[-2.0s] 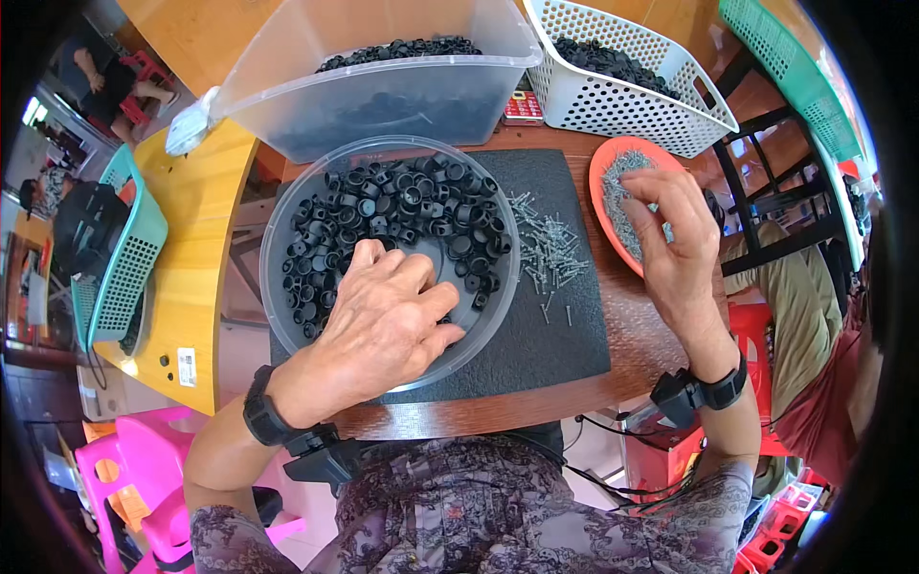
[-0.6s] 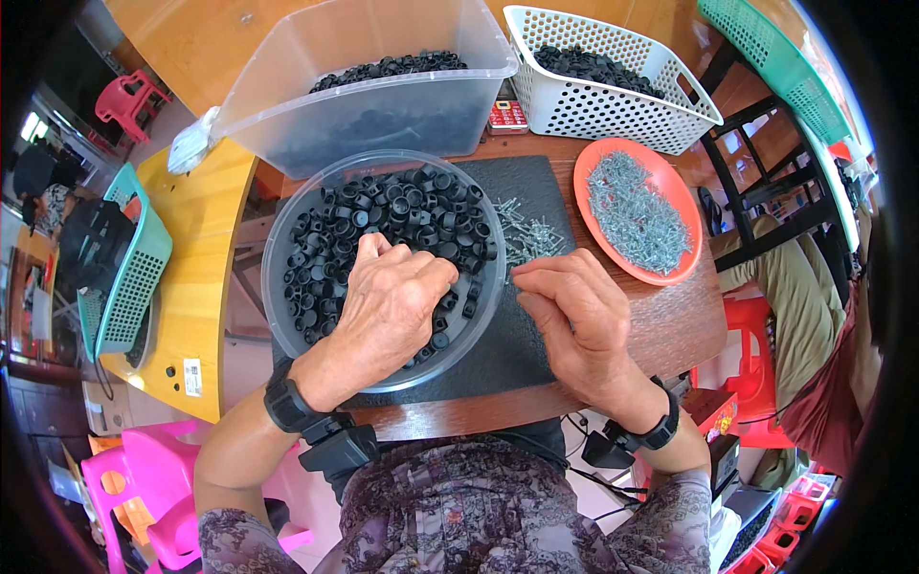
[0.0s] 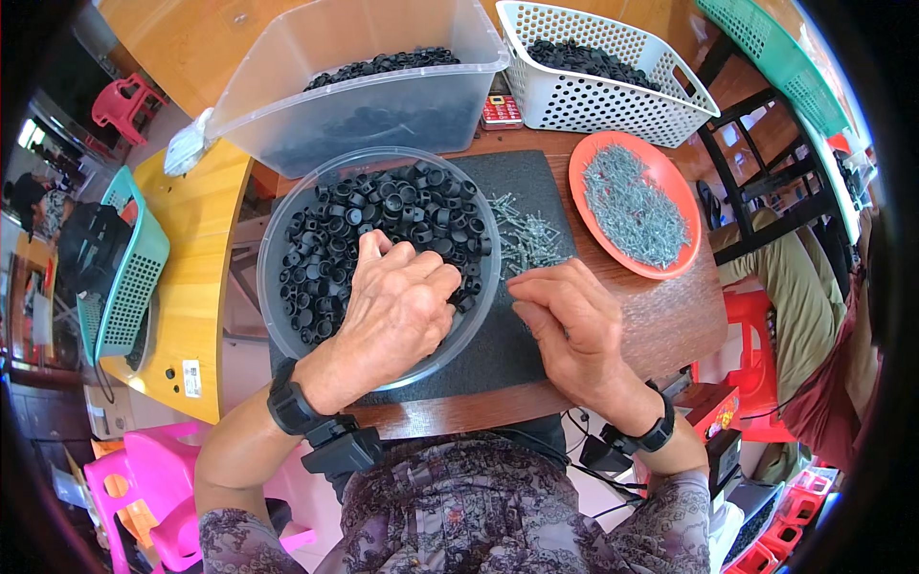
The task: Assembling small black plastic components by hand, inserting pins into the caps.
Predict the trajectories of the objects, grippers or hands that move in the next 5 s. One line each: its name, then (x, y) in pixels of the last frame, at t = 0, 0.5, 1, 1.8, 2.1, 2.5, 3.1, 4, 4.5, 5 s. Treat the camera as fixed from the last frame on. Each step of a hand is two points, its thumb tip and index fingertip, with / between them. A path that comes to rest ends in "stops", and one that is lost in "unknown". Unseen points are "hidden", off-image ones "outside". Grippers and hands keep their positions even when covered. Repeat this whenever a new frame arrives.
small black plastic cap with hole: hidden hidden hidden (447, 348) (459, 360) (489, 378) (509, 398) (509, 394) stops
metal pin with spring: (555, 309) (555, 309) (555, 309) (555, 309) (555, 309) (555, 309) hidden hidden (526, 388) (522, 390)
left hand: (439, 309)/(445, 292) (445, 306)/(449, 284) (447, 324)/(443, 300) (452, 361)/(434, 320) (454, 369)/(436, 320) (485, 391)/(481, 348) (506, 406)/(508, 384) (502, 401)/(505, 378) (496, 394)/(502, 368) unknown
right hand: (525, 307)/(526, 291) (522, 311)/(523, 296) (513, 319)/(514, 302) (466, 364)/(470, 345) (471, 372)/(480, 340) (503, 391)/(502, 360) (563, 330)/(568, 313) (560, 346)/(560, 323) (537, 393)/(544, 374) (532, 393)/(544, 382)

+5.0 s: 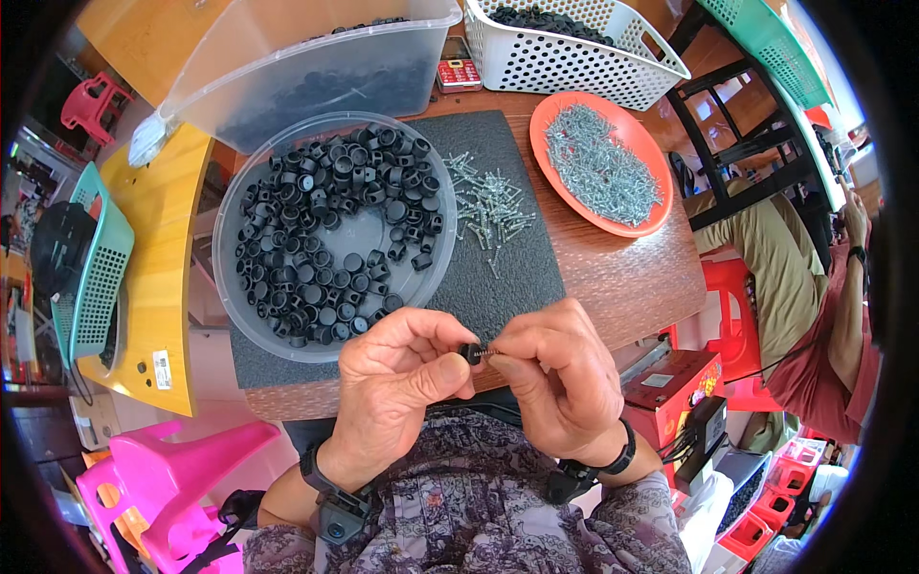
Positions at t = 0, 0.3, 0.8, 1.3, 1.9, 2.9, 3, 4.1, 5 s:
small black plastic cap with hole: (469, 354) (469, 354) (407, 360) (353, 331) (379, 322) (407, 346) (406, 345) (427, 346) (440, 342)
metal pin with spring: (485, 352) (461, 356) (418, 363) (357, 328) (383, 324) (416, 344) (415, 341) hidden hidden
round black plastic cap: hidden hidden hidden hidden (415, 304) (440, 327) (438, 330) (443, 332) (451, 341)
right hand: (497, 356)/(507, 341) (493, 365)/(495, 346) (473, 340)/(450, 309) (422, 266)/(418, 256) (418, 320)/(425, 290) (452, 346)/(441, 299) (449, 346)/(441, 300) (457, 342)/(448, 307) (461, 347)/(457, 321)

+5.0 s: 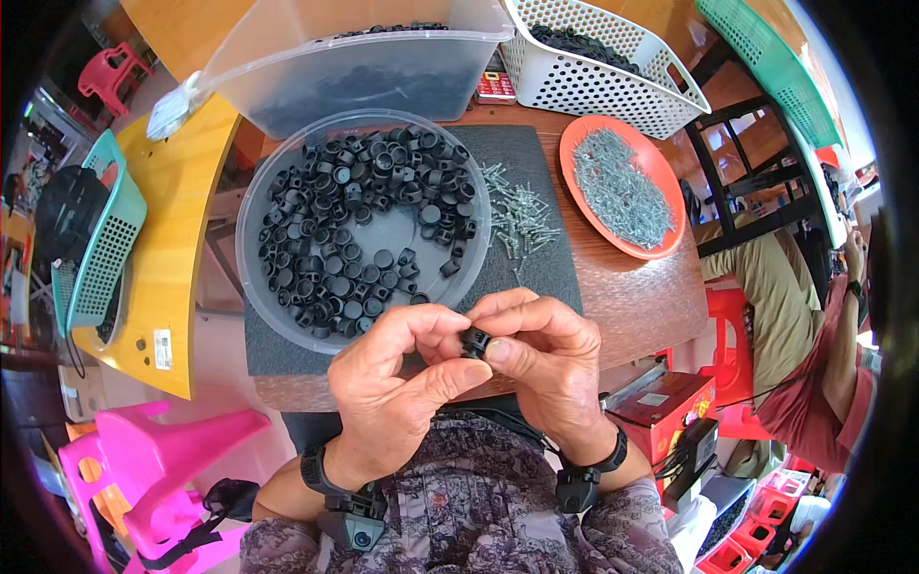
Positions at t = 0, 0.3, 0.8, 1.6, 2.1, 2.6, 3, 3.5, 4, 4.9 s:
small black plastic cap with hole: (470, 343) (472, 347) (482, 351) (507, 366) (531, 348) (544, 321) hidden hidden hidden hidden
round black plastic cap: (480, 343) (481, 347) (489, 349) (514, 366) (534, 347) (545, 321) hidden hidden hidden hidden
left hand: (485, 370)/(460, 322) (488, 371)/(468, 319) (495, 368)/(472, 330) (528, 385)/(496, 359) (540, 383)/(521, 338) (523, 368)/(504, 328) (486, 402)/(476, 367) (235, 322)/(233, 313) (253, 280)/(242, 258) (268, 270)/(272, 252)
right hand: (488, 349)/(489, 324) (491, 355)/(490, 334) (496, 354)/(495, 332) (527, 385)/(518, 352) (548, 342)/(539, 328) (556, 312)/(546, 302) (613, 200)/(608, 192) (614, 56)/(617, 54) (624, 60)/(626, 38) (595, 165)/(587, 150)

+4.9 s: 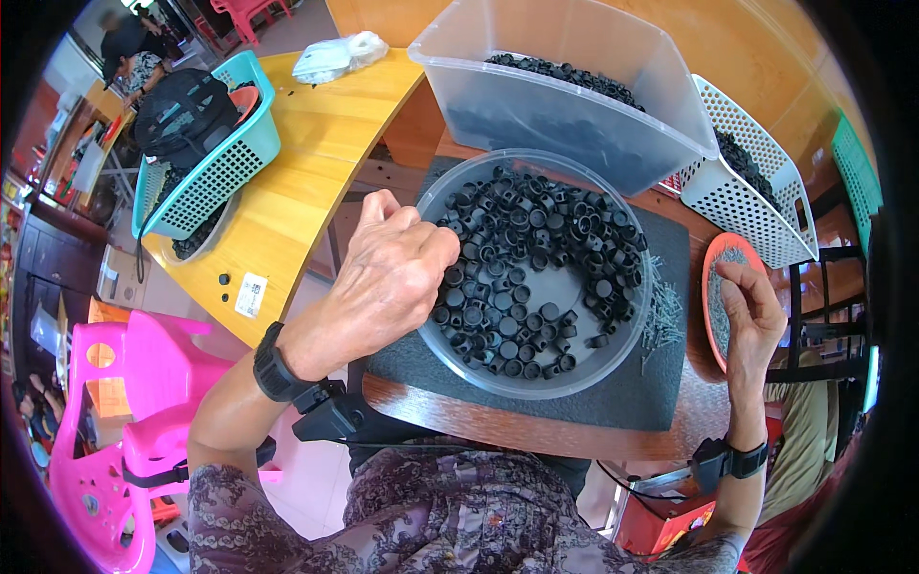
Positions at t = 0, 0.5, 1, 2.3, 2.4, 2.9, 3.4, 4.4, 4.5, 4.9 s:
small black plastic cap with hole: hidden (462, 333) (523, 383) (576, 406) (585, 411) (594, 418) (590, 424) (592, 420) stops
metal pin with spring: hidden hidden hidden (646, 364) (646, 364) (646, 364) (646, 364) (622, 401) (607, 415) (609, 417)
left hand: (423, 273)/(441, 261) (456, 344)/(450, 281) (518, 392)/(511, 320) (574, 425)/(576, 387) (578, 428)/(581, 387) (592, 429)/(594, 394) (588, 438)/(589, 404) (591, 433)/(591, 400) (593, 433)/(593, 401) (592, 429)/(594, 393)
right hand: (727, 286)/(726, 269) (611, 364)/(616, 345) (543, 404)/(540, 373) (583, 430)/(601, 403) (591, 423)/(618, 403) (601, 420)/(624, 406) (660, 388)/(672, 379) (620, 418)/(636, 396) (614, 421)/(630, 401) (612, 423)/(635, 415)

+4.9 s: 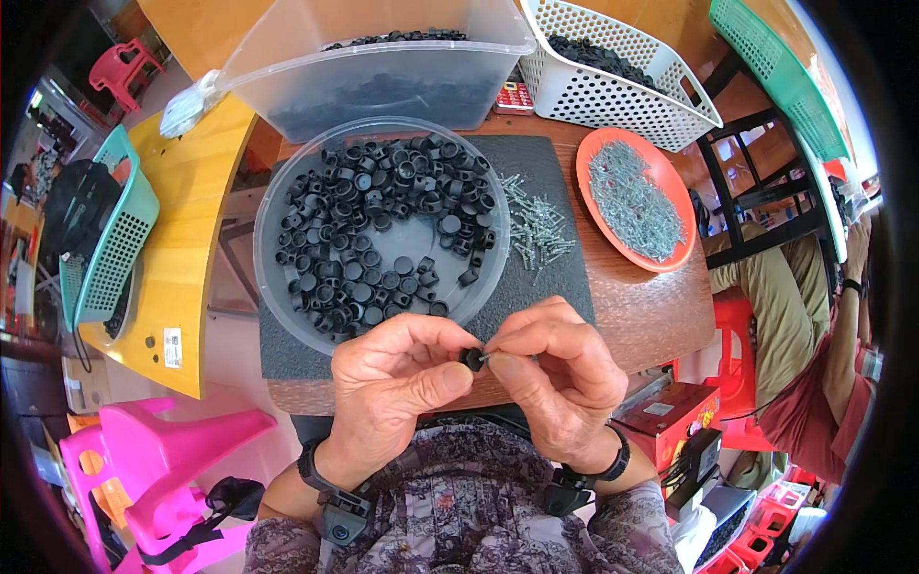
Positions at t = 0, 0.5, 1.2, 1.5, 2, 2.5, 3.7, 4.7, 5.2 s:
small black plastic cap with hole: (471, 359) (472, 362) (474, 366) (453, 363) (419, 349) (416, 340) (447, 339) (465, 341) (472, 347)
metal pin with spring: (485, 356) (488, 360) (475, 364) (470, 366) (436, 347) (431, 338) (461, 337) hidden hidden
round black plastic cap: (468, 277) (468, 277) (468, 277) (468, 277) hidden hidden (480, 331) (480, 335) (482, 341)
right hand: (496, 361)/(510, 345) (500, 363)/(513, 349) (489, 384)/(495, 362) (506, 356)/(508, 327) (482, 291)/(481, 283) (472, 297)/(466, 283) (487, 354)/(485, 311) (489, 351)/(485, 312) (496, 346)/(492, 324)

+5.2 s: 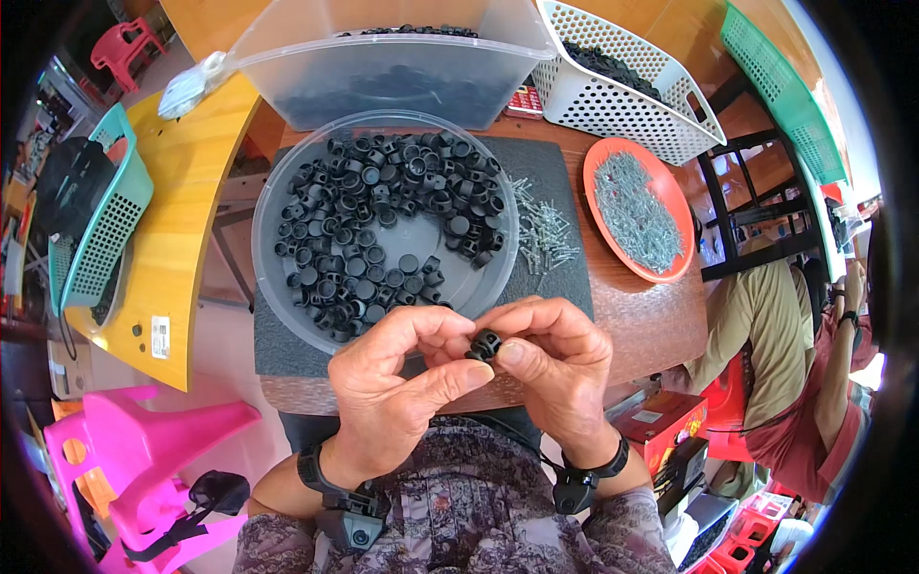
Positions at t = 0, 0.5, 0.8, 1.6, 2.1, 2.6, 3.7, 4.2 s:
small black plastic cap with hole: (478, 349) (482, 352) (484, 352) (495, 355) (501, 353) (522, 360) hidden hidden
round black plastic cap: (488, 343) (492, 351) (494, 353) (501, 355) (506, 353) (525, 360) hidden hidden
left hand: (486, 367)/(462, 329) (493, 373)/(472, 333) (492, 369)/(476, 336) (507, 378)/(490, 337) (508, 370)/(495, 339) (530, 378)/(520, 344) (269, 253)/(279, 232) (249, 258)/(266, 229)
right hand: (502, 349)/(499, 326) (502, 354)/(499, 335) (503, 355)/(497, 336) (508, 352)/(509, 340) (513, 352)/(516, 340) (534, 367)/(535, 345) (642, 56)/(647, 53) (644, 74)/(648, 70)

